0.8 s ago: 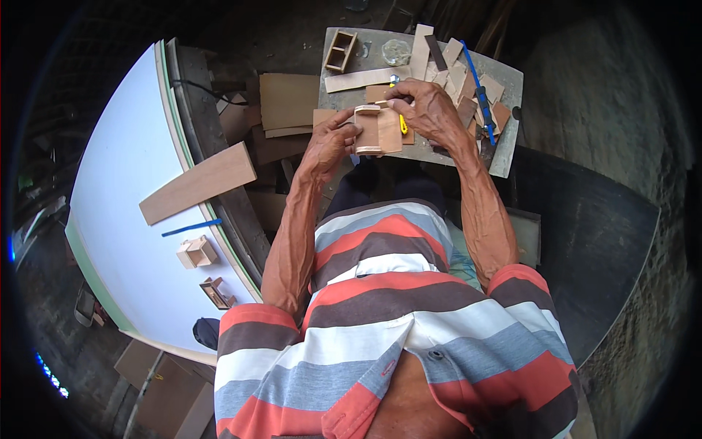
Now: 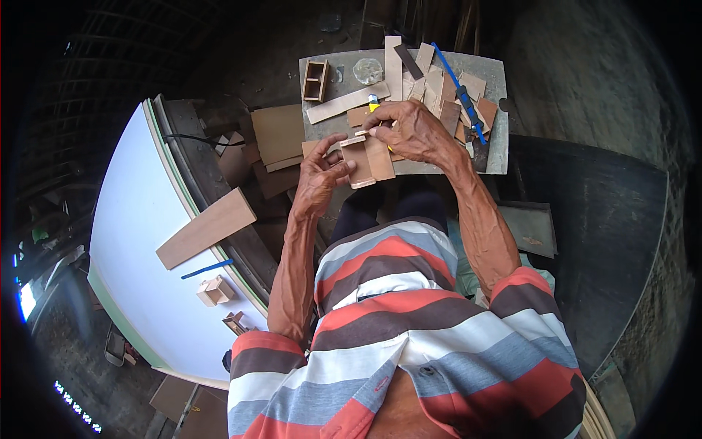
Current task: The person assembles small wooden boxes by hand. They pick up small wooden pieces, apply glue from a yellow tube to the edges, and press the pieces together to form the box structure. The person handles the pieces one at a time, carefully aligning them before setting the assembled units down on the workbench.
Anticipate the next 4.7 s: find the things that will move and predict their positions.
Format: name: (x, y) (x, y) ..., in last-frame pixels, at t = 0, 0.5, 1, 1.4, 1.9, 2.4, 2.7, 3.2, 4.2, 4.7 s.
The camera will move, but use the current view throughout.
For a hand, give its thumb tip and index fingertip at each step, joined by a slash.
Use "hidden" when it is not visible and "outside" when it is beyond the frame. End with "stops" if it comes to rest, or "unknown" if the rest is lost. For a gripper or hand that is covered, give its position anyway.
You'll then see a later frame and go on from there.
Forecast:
small thin wooden strip: (364, 132) (372, 138) (373, 140) (378, 139) (380, 135) (375, 131) stops
left hand: (355, 164)/(349, 138) (358, 172)/(354, 142) (358, 178)/(361, 143) (361, 177)/(366, 143) (362, 172)/(366, 140) stops
right hand: (378, 132)/(371, 126) (388, 134)/(376, 132) (389, 139)/(376, 139) (392, 136)/(378, 135) (390, 125)/(379, 129) (389, 124)/(378, 124) (388, 122)/(374, 119) (382, 127)/(378, 124) (390, 123)/(383, 125) (384, 123)/(382, 123)

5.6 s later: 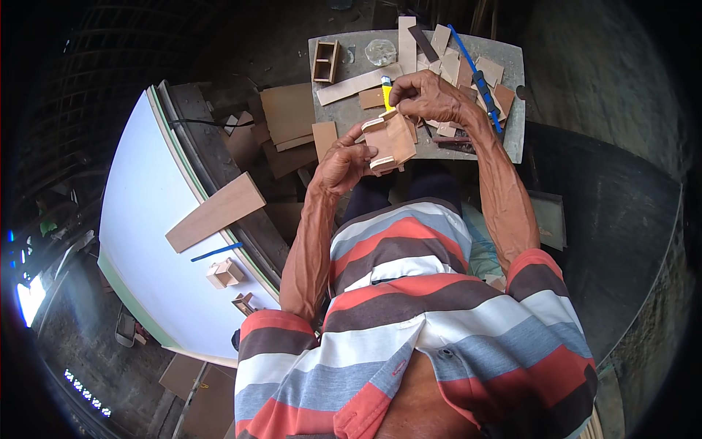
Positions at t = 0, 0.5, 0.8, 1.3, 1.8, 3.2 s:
small partly assembled wooden box: (387, 142) (388, 142) (388, 141) (391, 144) (391, 146) (362, 121)
small thin wooden strip: (388, 113) (388, 112) (388, 113) (390, 115) (390, 118) (407, 124)
left hand: (372, 153)/(378, 122) (374, 153)/(379, 122) (374, 152)/(379, 122) (376, 154)/(381, 125) (377, 157)/(382, 126) (350, 125)/(322, 116)
right hand: (402, 108)/(396, 107) (402, 108)/(393, 108) (401, 107)/(392, 108) (402, 110)/(394, 110) (400, 114)/(394, 112) (406, 126)/(410, 124)

